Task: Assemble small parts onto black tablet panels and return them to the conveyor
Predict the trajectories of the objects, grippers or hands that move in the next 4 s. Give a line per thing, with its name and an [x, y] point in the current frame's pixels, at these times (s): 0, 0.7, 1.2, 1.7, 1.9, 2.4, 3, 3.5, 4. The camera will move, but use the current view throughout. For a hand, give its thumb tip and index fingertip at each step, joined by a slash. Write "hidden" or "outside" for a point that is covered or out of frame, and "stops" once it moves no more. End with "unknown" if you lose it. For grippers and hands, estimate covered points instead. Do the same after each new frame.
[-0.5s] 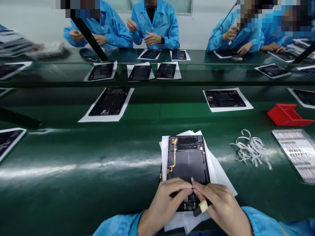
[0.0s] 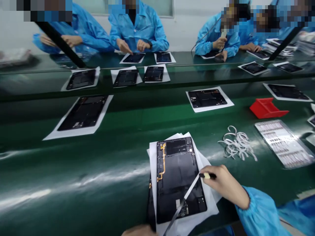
black tweezers with cream tape: [208, 176] [232, 157] [193, 185] [197, 202] [193, 205] [197, 198] [196, 197] [197, 198] [199, 204]
white backing strip: [192, 186] [226, 149] hidden hidden hidden hidden hidden hidden hidden
right hand: [206, 179]/[200, 181] [227, 156]/[225, 152] [202, 180]/[187, 168] [193, 187]/[183, 178] [191, 191]/[181, 185] [195, 183]/[185, 177] [194, 181]/[186, 178] [195, 181]/[185, 177] [193, 189]/[185, 186]

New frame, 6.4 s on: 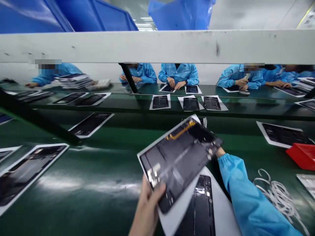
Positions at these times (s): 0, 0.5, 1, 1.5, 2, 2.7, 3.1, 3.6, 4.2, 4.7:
black tablet panel on white sheet: [178, 162] [188, 196] outside stops
black tweezers with cream tape: hidden [217, 143] [250, 217] outside outside [246, 231] [247, 232] [245, 231] [244, 232] outside
small black hand tool: hidden hidden hidden [208, 204] [207, 209] stops
right hand: [203, 132]/[204, 130] [213, 143]/[213, 145] [247, 206]/[237, 210] [230, 229]/[229, 231] [232, 226]/[232, 227] [228, 221]/[228, 221] [229, 221]/[228, 221] [227, 220]/[227, 220] [226, 221]/[224, 221] [232, 225]/[230, 226]

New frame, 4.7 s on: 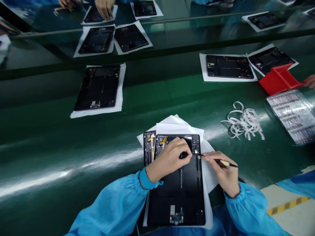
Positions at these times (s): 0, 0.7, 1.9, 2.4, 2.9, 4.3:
black tweezers with cream tape: [221, 162] [212, 173] [206, 206] [276, 143] [201, 195] [222, 170]
small black hand tool: [183, 155] [170, 160] hidden hidden [174, 149] [137, 188]
white backing strip: hidden hidden [192, 195] [252, 136] hidden hidden
left hand: [190, 154]/[190, 158] [180, 159]/[182, 157] [173, 227]/[181, 215] outside [186, 151]/[185, 152] [147, 182]/[146, 181]
right hand: [207, 158]/[205, 160] [205, 168]/[197, 164] [203, 192]/[195, 193] [256, 137]/[253, 136] [207, 187]/[192, 177] [216, 165]/[206, 153]

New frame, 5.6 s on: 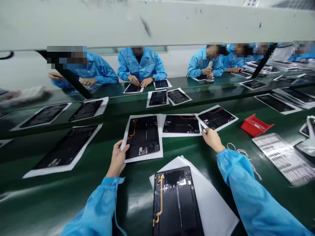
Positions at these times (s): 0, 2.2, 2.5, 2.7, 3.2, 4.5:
black tablet panel on white sheet: [181, 124] [185, 212] [182, 214] [185, 227] stops
black tweezers with cream tape: [204, 130] [198, 162] [200, 164] [216, 178] [217, 192] [211, 188]
right hand: [203, 133]/[203, 134] [193, 170]/[193, 165] [194, 168]/[194, 166] [210, 173]/[206, 182] [204, 192]/[204, 195] [200, 189]/[199, 192]

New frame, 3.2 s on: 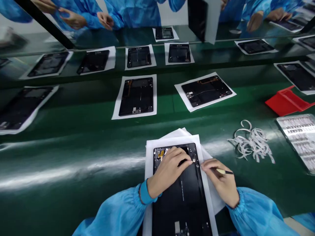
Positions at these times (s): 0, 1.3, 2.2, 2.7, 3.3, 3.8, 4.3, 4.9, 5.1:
black tweezers with cream tape: [221, 171] [214, 167] [218, 174] [219, 175] [234, 175] [185, 196] [186, 180] [188, 182] [186, 204]
small black hand tool: [182, 163] [182, 166] [183, 165] [183, 165] [174, 167] [172, 165] [170, 166] [169, 172] [158, 211]
left hand: [191, 161]/[190, 164] [188, 164]/[188, 168] [188, 162]/[188, 166] [188, 163]/[189, 166] [179, 167]/[179, 161] [178, 165]/[179, 162] [177, 164]/[179, 166] [179, 171]/[180, 169] [176, 203]/[177, 209]
right hand: [205, 168]/[204, 171] [200, 165]/[199, 168] [206, 169]/[202, 171] [205, 169]/[202, 171] [223, 168]/[213, 172] [186, 191]/[180, 189] [183, 182]/[183, 173] [187, 183]/[184, 173] [186, 196]/[172, 192]

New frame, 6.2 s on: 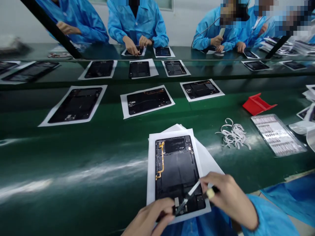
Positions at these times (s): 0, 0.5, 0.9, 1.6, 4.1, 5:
black tablet panel on white sheet: [178, 175] [178, 175] [178, 175] [178, 175] [139, 95] [128, 99]
black tweezers with cream tape: [210, 193] [250, 141] [192, 180] [192, 184] hidden hidden
white backing strip: [194, 188] [239, 138] hidden hidden hidden hidden
left hand: [170, 218]/[176, 209] [172, 235]/[180, 225] [179, 154]/[179, 155] [179, 154]/[178, 155] unknown
right hand: [204, 183]/[199, 187] [244, 138]/[245, 143] [197, 174]/[188, 169] [194, 177]/[187, 172] [147, 96]/[150, 94] [184, 78]/[187, 77]

